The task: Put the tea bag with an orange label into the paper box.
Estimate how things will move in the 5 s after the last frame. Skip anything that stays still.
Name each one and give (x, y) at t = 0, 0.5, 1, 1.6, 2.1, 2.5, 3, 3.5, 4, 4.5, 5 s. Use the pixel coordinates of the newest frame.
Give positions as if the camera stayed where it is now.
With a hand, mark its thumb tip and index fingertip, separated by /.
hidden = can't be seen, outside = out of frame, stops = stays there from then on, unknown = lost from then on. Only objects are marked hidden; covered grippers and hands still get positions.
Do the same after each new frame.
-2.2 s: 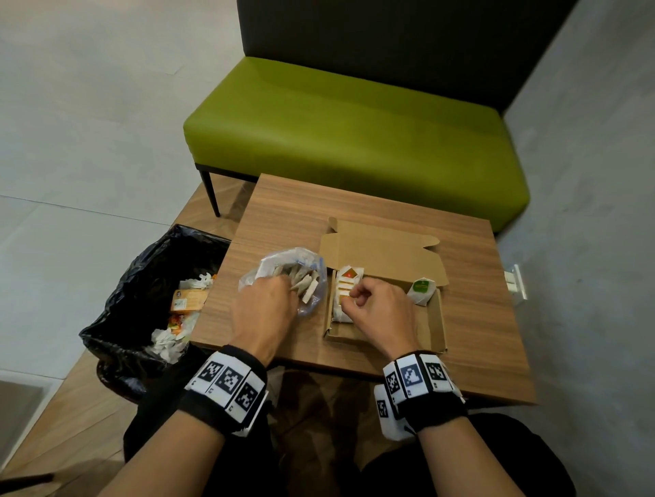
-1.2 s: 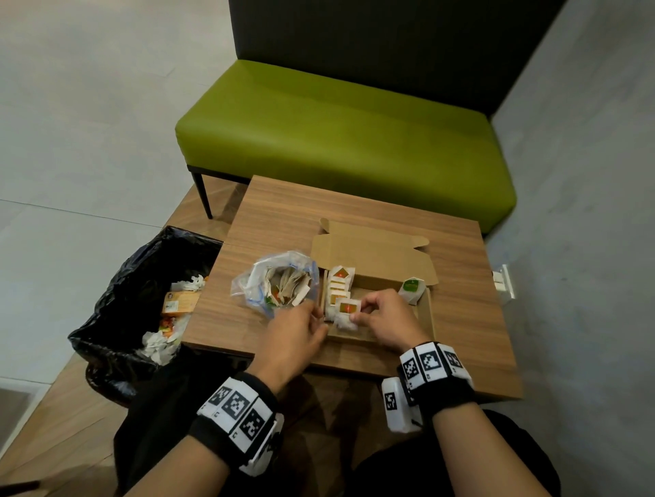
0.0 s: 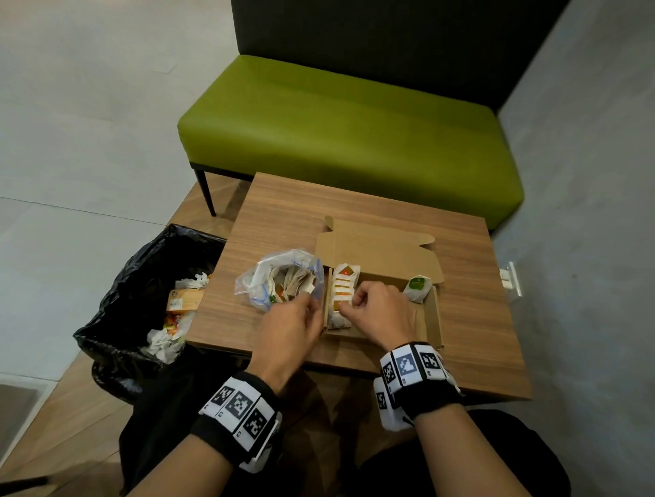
tea bag with orange label: hidden hidden (305, 280) (328, 279) (362, 296) (353, 316) (344, 318) (358, 301) (354, 295) (356, 287) (343, 320)
left hand: (322, 307)/(319, 309) (311, 286)/(304, 298) (299, 272)/(291, 286) (319, 270)/(325, 276) (332, 285)/(342, 283) (333, 277)/(336, 275) (343, 277)/(336, 275) (359, 287)/(362, 283) (347, 280)/(348, 279) (349, 285)/(347, 276) (336, 317)/(328, 312)
right hand: (339, 303)/(357, 308) (342, 297)/(356, 303) (307, 288)/(305, 272) (333, 302)/(331, 296) (364, 302)/(362, 300) (357, 318)/(354, 308) (344, 317)/(343, 314) (361, 293)/(357, 304) (363, 282)/(354, 283) (361, 282)/(361, 280) (343, 315)/(346, 314)

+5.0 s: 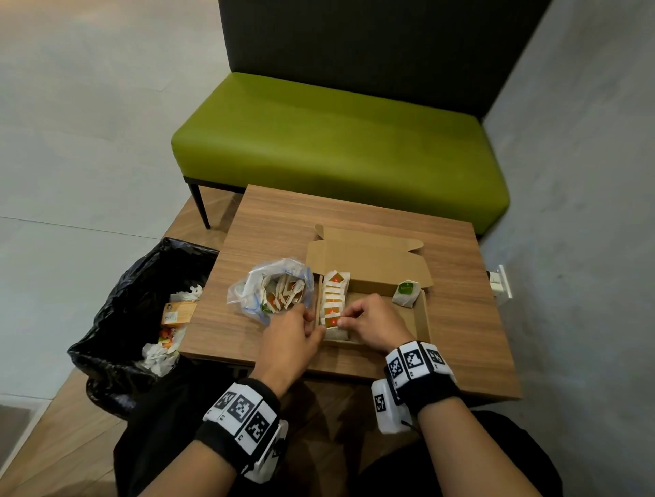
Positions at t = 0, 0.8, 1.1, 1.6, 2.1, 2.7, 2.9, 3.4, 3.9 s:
left hand: (326, 324)/(319, 318) (323, 324)/(318, 319) (322, 323)/(318, 319) (324, 325)/(319, 323) (322, 326)/(319, 324) (323, 326)/(320, 321) (323, 326)/(319, 323) (322, 326)/(319, 323) (270, 298)/(266, 286)
right hand: (334, 321)/(337, 321) (324, 332)/(340, 315) (327, 330)/(342, 312) (329, 324)/(348, 308) (346, 318)/(355, 300) (351, 311)/(359, 292) (341, 327)/(340, 320) (334, 317)/(334, 305) (307, 294)/(311, 286)

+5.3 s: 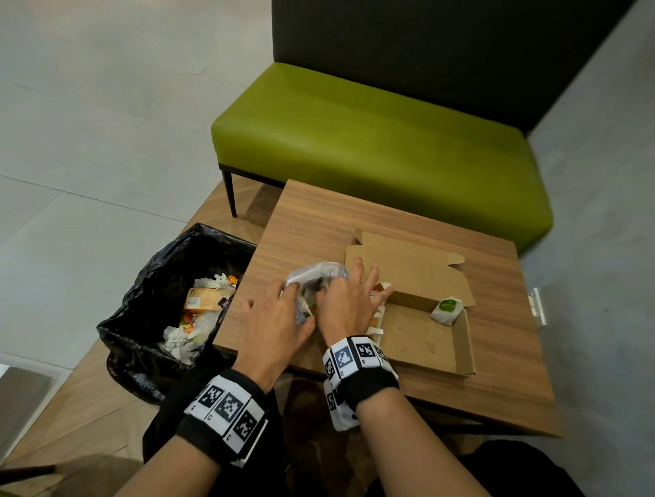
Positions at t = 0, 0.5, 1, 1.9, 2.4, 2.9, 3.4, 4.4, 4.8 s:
clear plastic bag of tea bags: (312, 287) (317, 283) (305, 265) stops
tea bag with orange label: hidden hidden (342, 268) (336, 308) (349, 307) (411, 287) (398, 306) hidden hidden
tea bag with orange label: hidden hidden hidden hidden (331, 281) (316, 281) (335, 294) (357, 300) (367, 295)
tea bag with orange label: hidden hidden hidden hidden (325, 302) (320, 304) (333, 316) (343, 321) (333, 316)
left hand: (316, 312)/(297, 283) (323, 306)/(300, 276) (310, 284)/(287, 261) (325, 299)/(336, 301) (336, 309)/(330, 291) (319, 298)/(321, 290) (334, 313)/(335, 301) (345, 319)/(348, 303) (336, 310)/(338, 304)
right hand: (322, 287)/(327, 291) (331, 285)/(330, 285) (350, 273)/(347, 270) (354, 303)/(336, 290) (343, 304)/(347, 303) (411, 285)/(412, 285) (405, 304)/(404, 309) (362, 301)/(362, 304) (372, 294)/(374, 296)

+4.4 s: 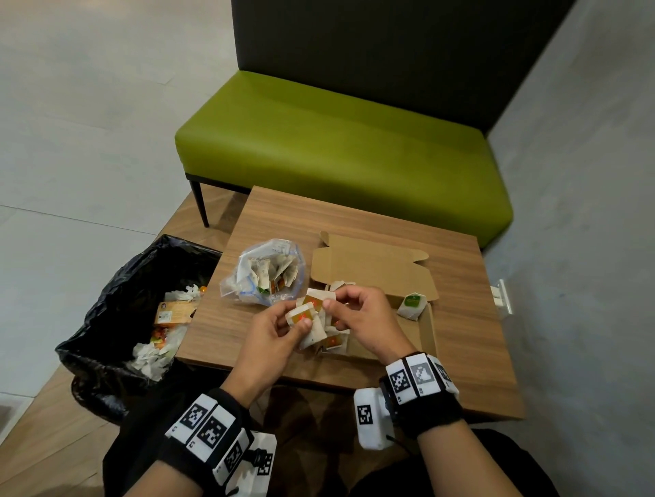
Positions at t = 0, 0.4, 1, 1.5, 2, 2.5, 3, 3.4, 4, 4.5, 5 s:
tea bag with orange label: (319, 301) (328, 296) (328, 300) (321, 309) (309, 294) (324, 319) (342, 338) (338, 340) (337, 339) (358, 327) (377, 310)
tea bag with orange label: (306, 323) (296, 319) (293, 339) hidden hidden hidden hidden hidden hidden hidden hidden
tea bag with orange label: hidden (306, 299) (308, 325) stops
left hand: (308, 321)/(311, 305) (298, 313)/(300, 307) (296, 323)/(286, 308) (322, 310)/(324, 303) (312, 295)/(315, 290) (323, 311)/(329, 316) (338, 327)/(341, 332) (335, 328)/(335, 341) (327, 318)/(341, 333) (343, 318)/(351, 317) (332, 315)/(335, 314)
right hand: (324, 302)/(324, 305) (333, 294)/(335, 297) (338, 296)/(337, 295) (330, 299)/(329, 298) (300, 354)/(301, 319) (327, 322)/(326, 306) (355, 312)/(343, 307) (347, 313)/(348, 301) (344, 325)/(337, 325) (354, 322)/(353, 318) (375, 309)/(373, 312)

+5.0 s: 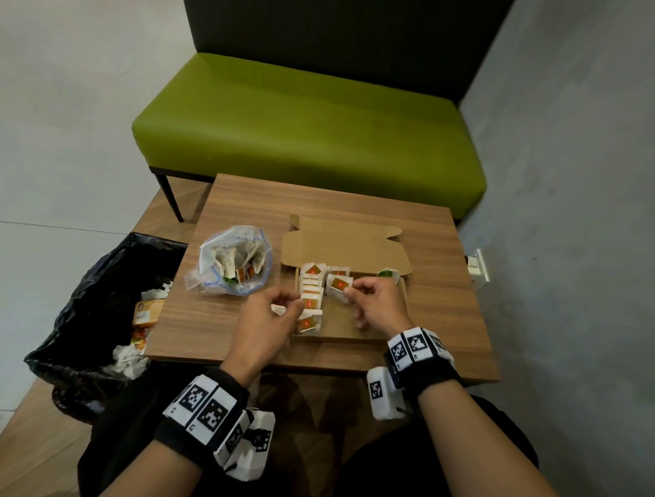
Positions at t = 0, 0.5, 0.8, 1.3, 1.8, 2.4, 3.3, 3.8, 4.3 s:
tea bag with orange label: hidden (267, 323) (264, 323) (263, 313) (313, 294) (336, 290) stops
tea bag with orange label: (272, 309) (272, 309) (272, 309) (272, 309) (272, 309) (272, 309) (273, 299) (302, 278) (339, 298)
left hand: (301, 298)/(304, 296) (258, 308)/(257, 307) (271, 319)/(246, 322) (265, 316)/(256, 320) (308, 300)/(299, 289) (275, 304)/(259, 300) (266, 303)/(262, 306) (302, 293)/(296, 288) (301, 312)/(296, 298)
right hand: (347, 288)/(345, 291) (342, 282)/(345, 289) (347, 282)/(349, 288) (336, 287)/(338, 284) (319, 302)/(320, 300) (337, 294)/(343, 296) (345, 286)/(347, 292) (309, 290)/(309, 288) (344, 301)/(345, 305)

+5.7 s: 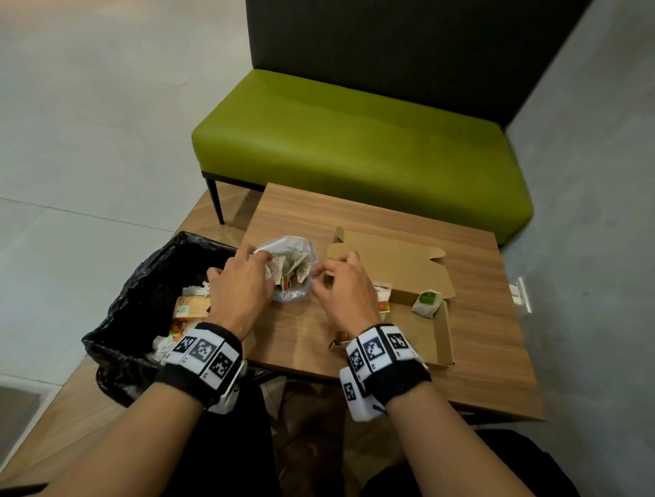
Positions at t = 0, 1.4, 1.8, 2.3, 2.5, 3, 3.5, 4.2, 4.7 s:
clear plastic bag of tea bags: (287, 268) (286, 287) (290, 278) (280, 278) stops
tea bag with orange label: hidden hidden (329, 271) (358, 292) (359, 296) (362, 295) (349, 281) (365, 304) (364, 305)
left hand: (270, 277)/(270, 256) (277, 305)/(269, 259) (282, 293)/(273, 255) (342, 294)/(334, 268) (362, 312)/(363, 295) (364, 301)/(366, 297) (351, 282)/(354, 276) (359, 307)/(368, 301) (366, 307)/(371, 310)
right hand: (311, 279)/(312, 271) (296, 282)/(294, 276) (324, 270)/(321, 264) (349, 295)/(358, 262) (358, 299)/(368, 264) (351, 327)/(351, 321) (350, 342)/(359, 330) (371, 294)/(373, 285) (370, 294)/(369, 283)

